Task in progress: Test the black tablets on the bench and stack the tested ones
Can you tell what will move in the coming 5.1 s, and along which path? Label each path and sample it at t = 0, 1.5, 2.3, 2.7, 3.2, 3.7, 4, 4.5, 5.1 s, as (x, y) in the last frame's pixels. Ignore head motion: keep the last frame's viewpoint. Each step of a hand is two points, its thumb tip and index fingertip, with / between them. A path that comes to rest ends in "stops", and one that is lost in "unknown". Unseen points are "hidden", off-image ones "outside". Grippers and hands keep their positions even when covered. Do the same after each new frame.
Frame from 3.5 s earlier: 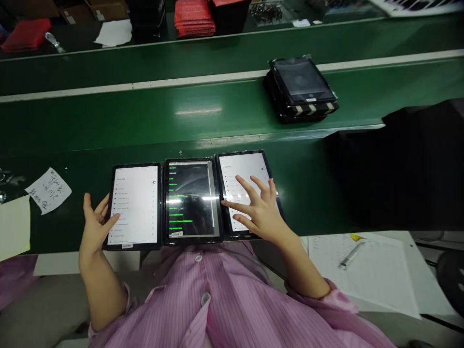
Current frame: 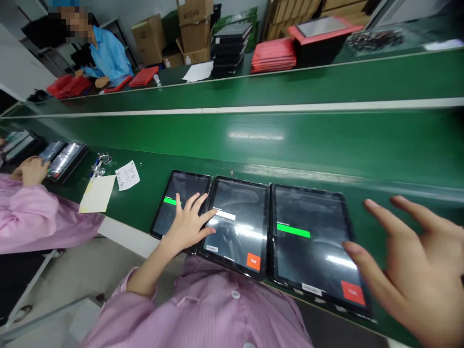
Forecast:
left hand: (216, 231)/(216, 209) (187, 182)/(192, 180) unknown
right hand: (353, 242)/(374, 199) (306, 211)/(291, 191) (267, 224)/(260, 205) (258, 207)/(254, 190) (347, 197)/(321, 200) (397, 190)/(346, 188) (376, 187)/(340, 188) (363, 187)/(338, 202) (372, 186)/(339, 191)

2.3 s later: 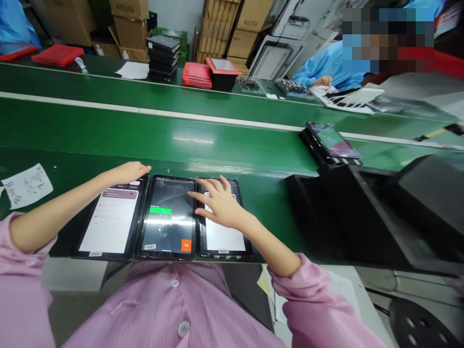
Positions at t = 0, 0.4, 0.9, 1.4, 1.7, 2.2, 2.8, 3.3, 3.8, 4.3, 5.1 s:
right hand: (194, 208)/(190, 194) (188, 196)/(185, 182) (237, 180)/(227, 184) (255, 172)/(237, 174) (248, 171)/(235, 174) (244, 173)/(234, 184) (247, 171)/(234, 176) (237, 180)/(227, 184) (240, 177)/(227, 177) (194, 209)/(195, 186) (194, 214)/(196, 197)

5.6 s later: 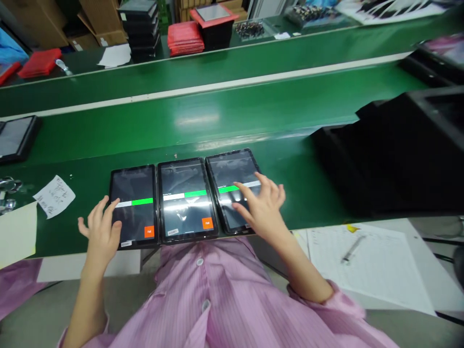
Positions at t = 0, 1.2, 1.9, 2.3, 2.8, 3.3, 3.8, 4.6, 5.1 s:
left hand: (120, 217)/(120, 199) (153, 180)/(147, 170) (186, 170)/(186, 155) (192, 184)/(200, 175) (194, 184)/(201, 172) (105, 221)/(98, 203) (120, 247)/(94, 233) (159, 246)/(144, 238) (169, 241)/(153, 236)
right hand: (231, 201)/(231, 185) (258, 170)/(256, 165) stops

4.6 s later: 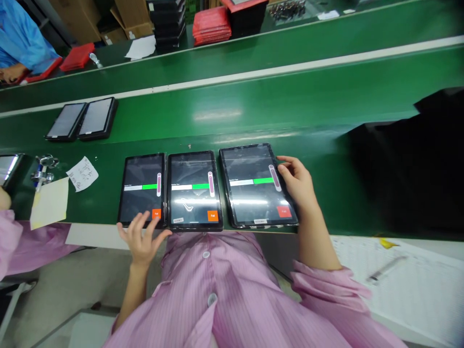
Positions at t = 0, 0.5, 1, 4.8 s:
black tablet: (257, 186) (257, 186) (257, 186) (246, 198)
left hand: (166, 229)/(154, 219) (176, 226)/(162, 219) (155, 240)/(142, 212) (120, 192)/(127, 191)
right hand: (278, 167)/(276, 160) (277, 167)/(275, 160) (278, 168)/(277, 160) (262, 155)/(250, 168)

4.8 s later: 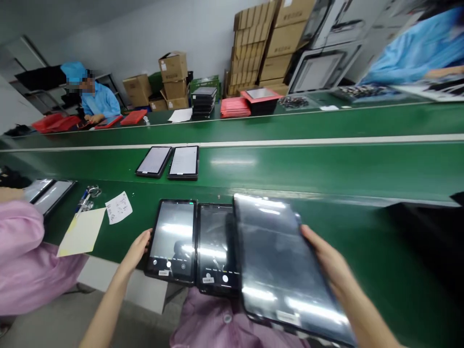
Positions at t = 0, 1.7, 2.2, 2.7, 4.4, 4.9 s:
black tablet: (284, 266) (243, 226) (315, 186) (298, 154) hidden hidden
black tablet: (154, 160) (154, 160) (154, 160) (154, 160) hidden (206, 214)
black tablet: (184, 161) (184, 161) (184, 161) (184, 161) (227, 178) (245, 200)
left hand: (148, 230)/(152, 230) (212, 231)/(218, 215) (274, 188)/(269, 184) (237, 180)/(240, 177) unknown

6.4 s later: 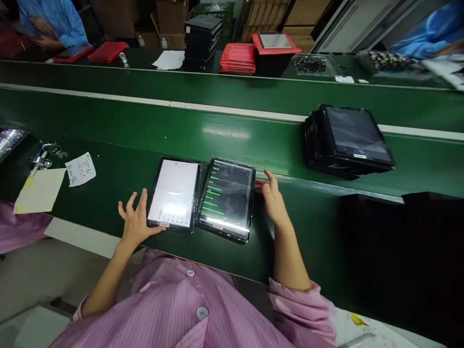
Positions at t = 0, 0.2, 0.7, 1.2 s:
left hand: (167, 223)/(148, 194) (164, 218)/(141, 189) (156, 208)/(153, 189) (164, 154)/(165, 143)
right hand: (266, 183)/(265, 170) (249, 190)/(242, 174) (212, 211)/(210, 198) (249, 194)/(244, 185)

